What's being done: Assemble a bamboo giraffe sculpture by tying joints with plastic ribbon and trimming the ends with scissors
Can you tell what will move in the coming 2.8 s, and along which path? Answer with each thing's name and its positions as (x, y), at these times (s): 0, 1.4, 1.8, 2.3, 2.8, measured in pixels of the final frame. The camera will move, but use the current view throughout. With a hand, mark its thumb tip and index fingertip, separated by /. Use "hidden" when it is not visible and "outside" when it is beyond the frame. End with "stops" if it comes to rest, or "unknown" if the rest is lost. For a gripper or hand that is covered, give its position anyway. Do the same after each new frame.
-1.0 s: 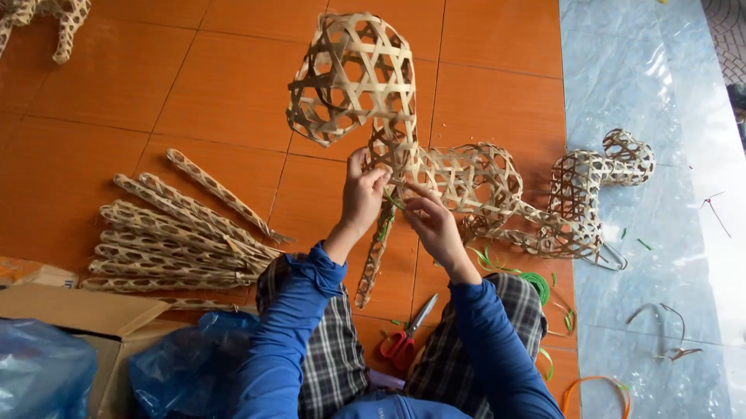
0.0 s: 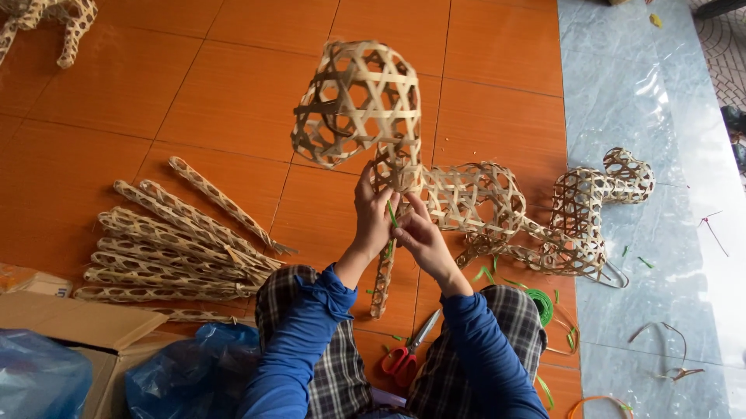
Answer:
woven bamboo giraffe sculpture: (400, 166) (416, 164) (406, 176) stops
left hand: (400, 191)/(401, 186) (407, 194)/(396, 172) (392, 193)/(389, 194) (385, 193)/(388, 188) (385, 197)/(390, 194)
right hand: (395, 232)/(393, 234) (414, 187)/(402, 185) (410, 195)/(401, 192) (408, 195)/(398, 203) (408, 196)/(409, 188)

